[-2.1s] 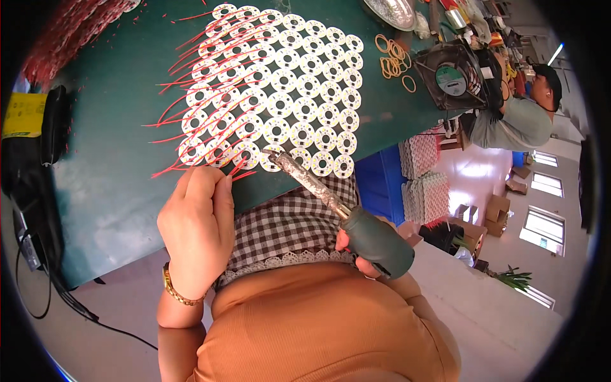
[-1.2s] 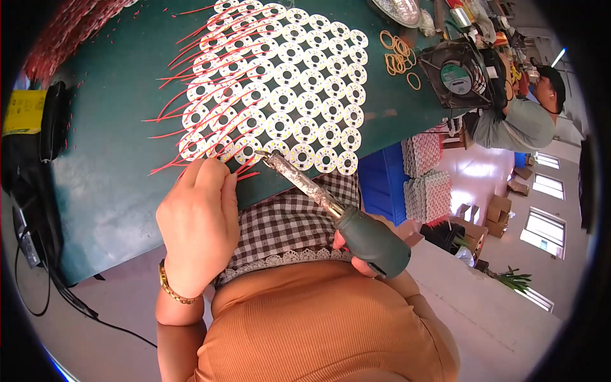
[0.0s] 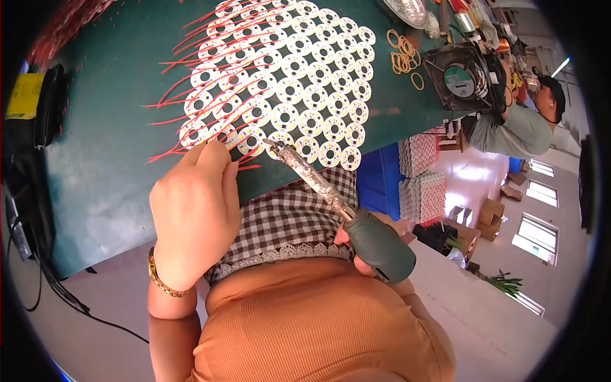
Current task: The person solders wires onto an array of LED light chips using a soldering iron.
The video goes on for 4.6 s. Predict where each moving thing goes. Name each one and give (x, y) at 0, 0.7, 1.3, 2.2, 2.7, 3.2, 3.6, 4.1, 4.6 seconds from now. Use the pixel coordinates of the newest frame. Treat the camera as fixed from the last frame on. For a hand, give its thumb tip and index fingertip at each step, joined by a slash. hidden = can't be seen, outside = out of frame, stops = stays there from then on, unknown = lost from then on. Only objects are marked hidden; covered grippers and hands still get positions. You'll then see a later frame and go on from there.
soldering gun with dark green handle: (359, 224) (345, 216) (330, 220) (355, 217) (359, 217) (347, 222) (343, 226) (342, 224) (366, 231)
small bunch of red wires: (242, 163) (247, 184) (249, 180) (253, 177) (246, 151) (245, 154) (247, 153) (247, 152) (258, 165)
left hand: (223, 165)/(219, 171) (230, 189)/(227, 181) (233, 186)/(228, 179) (232, 186)/(233, 174) (234, 160)/(233, 164) (238, 160)/(234, 168) (239, 160)/(236, 167) (240, 159)/(238, 167) (249, 171)/(245, 179)
right hand: (339, 228)/(330, 232) (327, 219)/(322, 217) (316, 233)/(313, 223) (327, 211)/(326, 214) (337, 233)/(333, 225) (331, 239)/(331, 234) (333, 237)/(335, 222) (327, 246)/(334, 226) (344, 227)/(339, 236)

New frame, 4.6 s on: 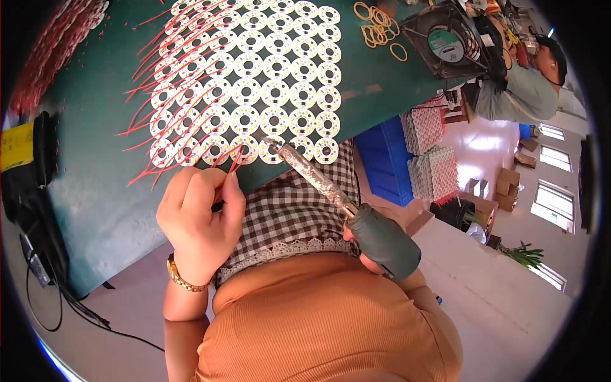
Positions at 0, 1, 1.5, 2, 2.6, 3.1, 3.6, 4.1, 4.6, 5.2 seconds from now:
soldering gun with dark green handle: (363, 221) (362, 221) (348, 208) (334, 202) (333, 205) (348, 203) (335, 199) (327, 200) (340, 202) (327, 197)
small bunch of red wires: (232, 169) (234, 164) (234, 141) (236, 138) (236, 137) (237, 136) (234, 135) stops
left hand: (225, 176)/(221, 185) (225, 173)/(221, 181) (225, 149)/(217, 157) (226, 144)/(216, 155) (227, 146)/(219, 157) (227, 146)/(219, 155) (218, 142)/(213, 151) stops
right hand: (339, 219)/(336, 228) (341, 231)/(342, 227) (340, 204)/(329, 209) (337, 210)/(331, 202) (332, 230)/(331, 214) (339, 210)/(331, 210) (326, 220)/(324, 206) (325, 224)/(326, 208) (325, 220)/(321, 211) (330, 217)/(319, 206)

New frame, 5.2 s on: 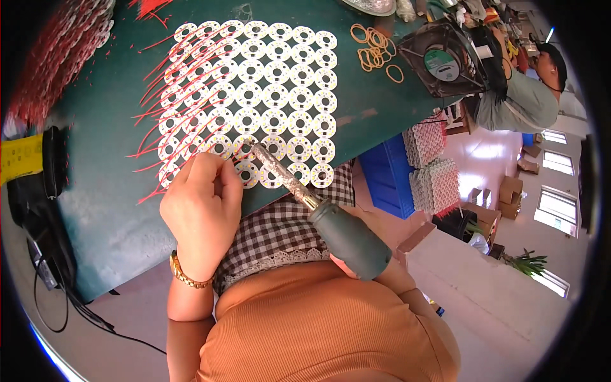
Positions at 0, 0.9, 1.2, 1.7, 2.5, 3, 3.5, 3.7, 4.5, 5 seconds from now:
soldering gun with dark green handle: (325, 215) (328, 221) (332, 220) (347, 203) (417, 150) (410, 110) (394, 73) (390, 74) (359, 79) (339, 101)
bundle of red wires: hidden hidden hidden hidden hidden hidden (160, 2) outside (227, 40) (239, 43)
left hand: (223, 166)/(220, 173) (221, 169)/(221, 176) (222, 169)/(222, 178) (211, 171)/(206, 171) (155, 33)/(142, 32) (162, 29)/(157, 23) (159, 11)/(154, 8) (155, 7)/(152, 3) (219, 44)/(213, 51) (229, 46)/(223, 52)
right hand: (327, 234)/(317, 222) (322, 235)/(320, 223) (323, 235)/(319, 223) (337, 215)/(334, 209) (412, 196)/(387, 166) (409, 154)/(382, 126) (394, 126)/(366, 98) (387, 130)/(365, 98) (351, 126)/(341, 98) (336, 154)/(334, 120)

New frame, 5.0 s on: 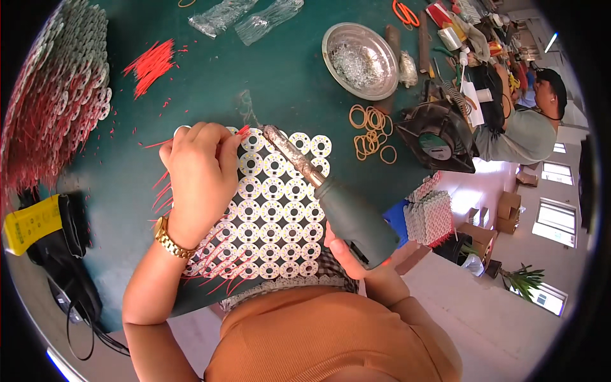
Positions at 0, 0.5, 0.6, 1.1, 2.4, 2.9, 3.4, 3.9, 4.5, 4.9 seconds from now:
soldering gun with dark green handle: (332, 194) (317, 193) (316, 193) (314, 198) (335, 185) (322, 187) (325, 185) (365, 188) (353, 201) (331, 196)
right hand: (326, 242)/(327, 214) (317, 245)/(318, 225) (317, 246)/(317, 224) (318, 243)/(319, 214) (327, 237)/(329, 219) (317, 236)/(320, 221) (320, 240)/(322, 226) (350, 240)/(347, 210) (344, 258)/(334, 218) (323, 248)/(323, 226)

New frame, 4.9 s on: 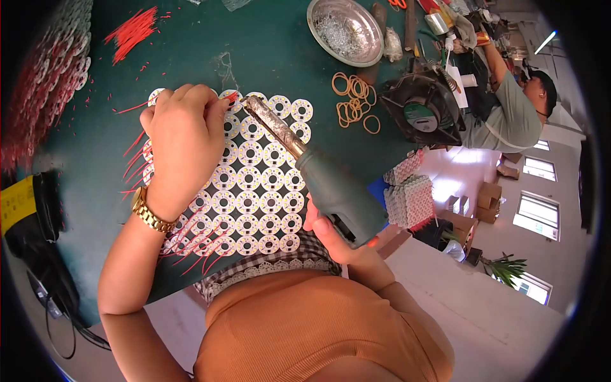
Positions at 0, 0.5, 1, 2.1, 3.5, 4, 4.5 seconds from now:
soldering gun with dark green handle: (313, 164) (302, 163) (299, 162) (331, 183) (295, 181) (304, 180) (332, 191)
bundle of red wires: (230, 98) (231, 98) (233, 97) (188, 79) (219, 115) (220, 115) (225, 126)
left hand: (218, 101)/(210, 107) (222, 100)/(213, 108) (222, 99)/(213, 105) (184, 89)/(175, 89) (208, 120)/(202, 125) (213, 121)/(205, 124) (212, 130)/(207, 131)
right hand: (306, 221)/(305, 196) (297, 220)/(301, 199) (296, 222)/(294, 211) (315, 231)/(311, 197) (289, 232)/(297, 217) (294, 233)/(296, 211) (318, 243)/(316, 206)

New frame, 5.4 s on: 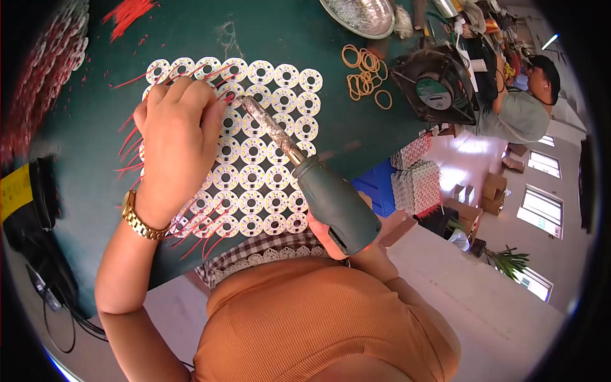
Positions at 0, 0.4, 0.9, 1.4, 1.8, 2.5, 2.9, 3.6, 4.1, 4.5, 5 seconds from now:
soldering gun with dark green handle: (309, 172) (315, 173) (337, 174) (324, 176) (317, 188) (313, 185) (324, 188) (316, 196) (315, 197) (336, 199) (336, 196)
bundle of red wires: (228, 99) (228, 99) (157, 72) (200, 112) (213, 114) (214, 113) (214, 114) (220, 124) (218, 125) (219, 124) (114, 76)
left hand: (217, 104)/(210, 104) (217, 105)/(209, 106) (149, 84)/(140, 86) (196, 121)/(189, 122) (207, 123)/(199, 127) (211, 121)/(200, 129) (210, 121)/(200, 129) (212, 134)/(203, 139) (212, 134)/(203, 140) (212, 133)/(203, 139) (114, 92)/(116, 90)
right hand: (303, 216)/(307, 195) (308, 214)/(313, 195) (321, 217)/(320, 181) (310, 216)/(306, 188) (317, 202)/(308, 187) (310, 209)/(299, 187) (315, 218)/(309, 208) (307, 230)/(307, 213) (300, 231)/(307, 213) (319, 240)/(317, 206) (332, 247)/(309, 209)

